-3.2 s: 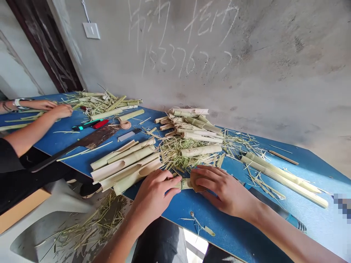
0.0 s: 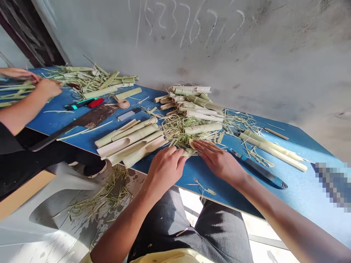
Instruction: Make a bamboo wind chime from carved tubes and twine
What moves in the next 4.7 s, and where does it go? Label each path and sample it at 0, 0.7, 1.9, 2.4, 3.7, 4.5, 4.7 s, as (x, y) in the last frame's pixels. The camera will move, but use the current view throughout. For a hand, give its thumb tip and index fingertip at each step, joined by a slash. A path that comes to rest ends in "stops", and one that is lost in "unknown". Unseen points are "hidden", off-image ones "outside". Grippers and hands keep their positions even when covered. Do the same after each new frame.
short carved bamboo tube: (186, 154) (184, 155) (181, 158) (178, 158) (184, 154) (187, 154) (187, 156)
small brown sandpaper piece: (192, 144) (193, 140) (186, 146) (182, 148) (192, 138) (203, 140) (196, 142)
right hand: (198, 153)/(190, 142) (196, 150)/(190, 138) (194, 154)/(184, 142) (193, 154)/(183, 142) (195, 152)/(185, 141) (207, 145)/(198, 138) (201, 148)/(193, 140)

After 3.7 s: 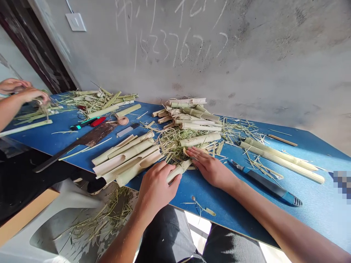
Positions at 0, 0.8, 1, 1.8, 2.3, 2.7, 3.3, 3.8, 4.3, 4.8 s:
short carved bamboo tube: (180, 169) (183, 169) (182, 171) (181, 173) (184, 172) (184, 170) (184, 171) (182, 172) (187, 171) (188, 172)
small brown sandpaper piece: (187, 152) (199, 153) (192, 155) (187, 159) (187, 159) hidden hidden hidden hidden hidden
left hand: (178, 173)/(176, 172) (177, 174)/(179, 166) (179, 176)/(182, 168) (179, 178)/(179, 175) (186, 174)/(182, 175) (186, 173)/(181, 174) (185, 173)/(180, 174) (185, 173)/(180, 175) (186, 175)/(182, 175) (191, 179)/(182, 176)
right hand: (190, 167)/(180, 155) (203, 158)/(195, 150) (197, 162)/(189, 154) (191, 168)/(182, 158) (191, 168)/(183, 158) (188, 168)/(181, 158) (191, 172)/(181, 162) (192, 172)/(182, 162) (194, 166)/(186, 164) (199, 166)/(193, 160)

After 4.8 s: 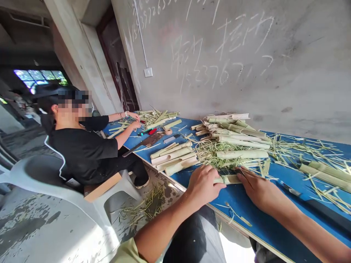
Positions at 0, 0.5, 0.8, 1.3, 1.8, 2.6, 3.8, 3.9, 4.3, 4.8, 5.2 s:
short carved bamboo tube: (224, 180) (223, 179) (218, 178) (218, 182) (220, 184) (217, 180) (216, 181) (217, 180) stops
small brown sandpaper piece: hidden hidden hidden hidden hidden (228, 178) (248, 177) (234, 177) (231, 179) (225, 179) (225, 179)
left hand: (226, 187)/(218, 182) (222, 184)/(217, 181) (222, 182)/(216, 180) (222, 185)/(217, 182) (223, 188)/(218, 184) (214, 182)/(214, 178) (214, 183)/(214, 178) (214, 182)/(214, 178) (215, 183)/(215, 178) (213, 182)/(215, 177) (212, 182)/(214, 176)
right hand: (236, 177)/(230, 172) (238, 175)/(233, 178) (231, 176)/(226, 174) (233, 178)/(232, 182) (232, 179)/(226, 180) (234, 187)/(233, 182) (253, 181)/(247, 181) (250, 185)/(241, 182) (253, 186)/(236, 178) (242, 182)/(228, 178) (241, 180)/(229, 180)

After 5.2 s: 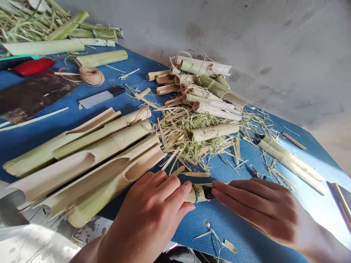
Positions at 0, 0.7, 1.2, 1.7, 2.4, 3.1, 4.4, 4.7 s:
short carved bamboo tube: (194, 193) (198, 194) (197, 196) (199, 199) (199, 204) stops
small brown sandpaper piece: (208, 191) (210, 195) (211, 198) (246, 209) (239, 219) (218, 205) (236, 207) (219, 204)
left hand: (187, 199)/(192, 190) (191, 199)/(196, 190) (190, 200)/(196, 192) (190, 201)/(197, 192) (189, 204)/(197, 197) (190, 205)/(196, 195) (190, 209)/(196, 201) (191, 208)/(195, 202)

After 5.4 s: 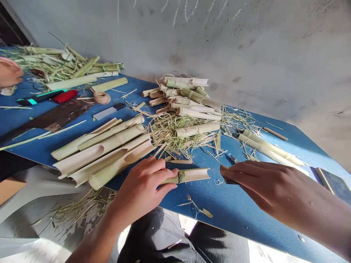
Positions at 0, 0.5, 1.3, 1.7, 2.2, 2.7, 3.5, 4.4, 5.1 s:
small brown sandpaper piece: (227, 175) (206, 183) (193, 172) (191, 174) (207, 176) (198, 174) (216, 176) (200, 194) (192, 177)
left hand: (173, 184)/(177, 178) (174, 174)/(174, 168) (174, 176)/(178, 168) (174, 177)/(178, 169) (174, 178)/(179, 169) (174, 177)/(180, 168) (175, 179)/(181, 170) (174, 179)/(181, 172) (173, 180)/(181, 173)
right hand: (245, 181)/(221, 179) (222, 187)/(201, 176) (204, 180)/(194, 171) (202, 182)/(192, 173) (215, 178)/(204, 175) (216, 180)/(203, 176) (233, 185)/(219, 181) (211, 199)/(206, 191) (202, 189)/(191, 183)

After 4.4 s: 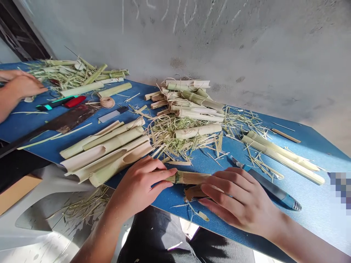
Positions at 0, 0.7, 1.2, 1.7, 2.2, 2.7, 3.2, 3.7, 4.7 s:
small brown sandpaper piece: (194, 193) (189, 177) (186, 177) (188, 179) (236, 172) (210, 177) (195, 172) (191, 175) (199, 178)
right hand: (204, 198)/(200, 191) (197, 188)/(187, 183) (192, 187)/(184, 181) (195, 188)/(185, 187) (245, 188)/(228, 184) (219, 183)/(207, 181) (198, 176)/(191, 175) (189, 172)/(195, 171) (196, 170)/(203, 172)

